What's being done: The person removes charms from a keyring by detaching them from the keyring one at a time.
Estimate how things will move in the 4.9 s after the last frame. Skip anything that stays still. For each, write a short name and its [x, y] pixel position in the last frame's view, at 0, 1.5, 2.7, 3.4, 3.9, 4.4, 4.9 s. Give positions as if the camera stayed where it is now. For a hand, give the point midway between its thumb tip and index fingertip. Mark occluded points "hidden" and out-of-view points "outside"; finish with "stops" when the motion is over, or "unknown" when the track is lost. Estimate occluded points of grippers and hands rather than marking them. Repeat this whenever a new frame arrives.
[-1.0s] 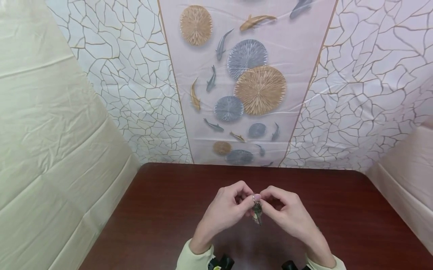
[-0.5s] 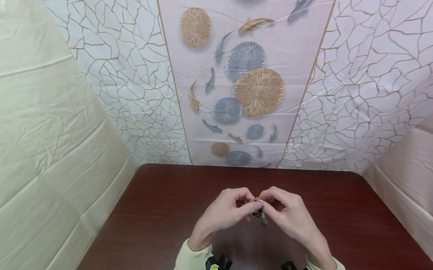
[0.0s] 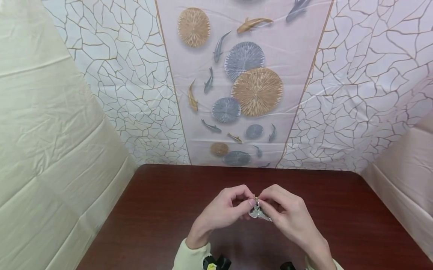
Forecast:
metal keyring with keys: [257, 211] [259, 217] [261, 221] [259, 220] [255, 218] [254, 221] [264, 221]
left hand: [258, 204] [260, 211] [262, 211] [260, 209] [257, 209] [263, 207] [268, 212]
right hand: [262, 202] [265, 209] [266, 211] [265, 211] [264, 215] [267, 208] [272, 204]

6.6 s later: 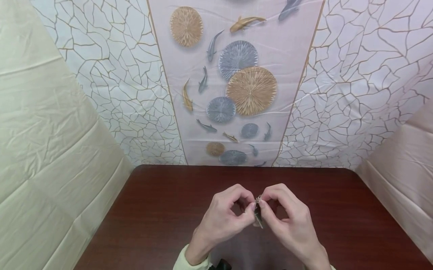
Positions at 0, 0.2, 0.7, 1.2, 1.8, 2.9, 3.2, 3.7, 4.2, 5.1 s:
right hand: [263, 199] [262, 200] [264, 200] [260, 205] [258, 209] stops

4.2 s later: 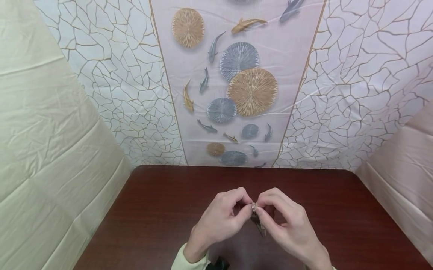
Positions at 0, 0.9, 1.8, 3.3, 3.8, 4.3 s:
metal keyring with keys: [256, 218] [253, 219] [244, 215] [226, 217] [202, 222] [185, 218]
pastel figure charm with gold clasp: [262, 227] [256, 222] [251, 219] [272, 223] [284, 222] [287, 225]
left hand: [255, 206] [253, 205] [250, 200] [232, 207] [212, 210] [196, 207]
right hand: [260, 209] [259, 209] [258, 210] [281, 209] [289, 207] [289, 210]

